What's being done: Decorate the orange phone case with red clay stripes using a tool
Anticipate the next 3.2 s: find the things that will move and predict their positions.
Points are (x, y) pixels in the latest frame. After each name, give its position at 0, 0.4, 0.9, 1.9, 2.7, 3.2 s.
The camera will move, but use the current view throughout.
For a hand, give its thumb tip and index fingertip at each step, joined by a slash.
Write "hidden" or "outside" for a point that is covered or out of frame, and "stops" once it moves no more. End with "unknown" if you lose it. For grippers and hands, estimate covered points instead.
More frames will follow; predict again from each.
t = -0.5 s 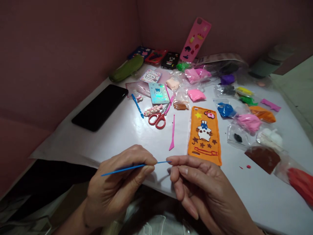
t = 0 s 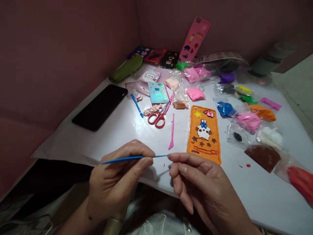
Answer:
blue pointed sculpting tool: (134, 158) (124, 153) (127, 152) (125, 153) stops
tiny red clay strip: (164, 165) (167, 167) (170, 168) (163, 165) hidden hidden
left hand: (146, 157)/(153, 161) (134, 153)/(141, 157) stops
right hand: (174, 163)/(167, 162) (172, 177)/(161, 163) (179, 181)/(173, 168) (175, 178)/(166, 164) (175, 177)/(165, 167) (175, 177)/(165, 167)

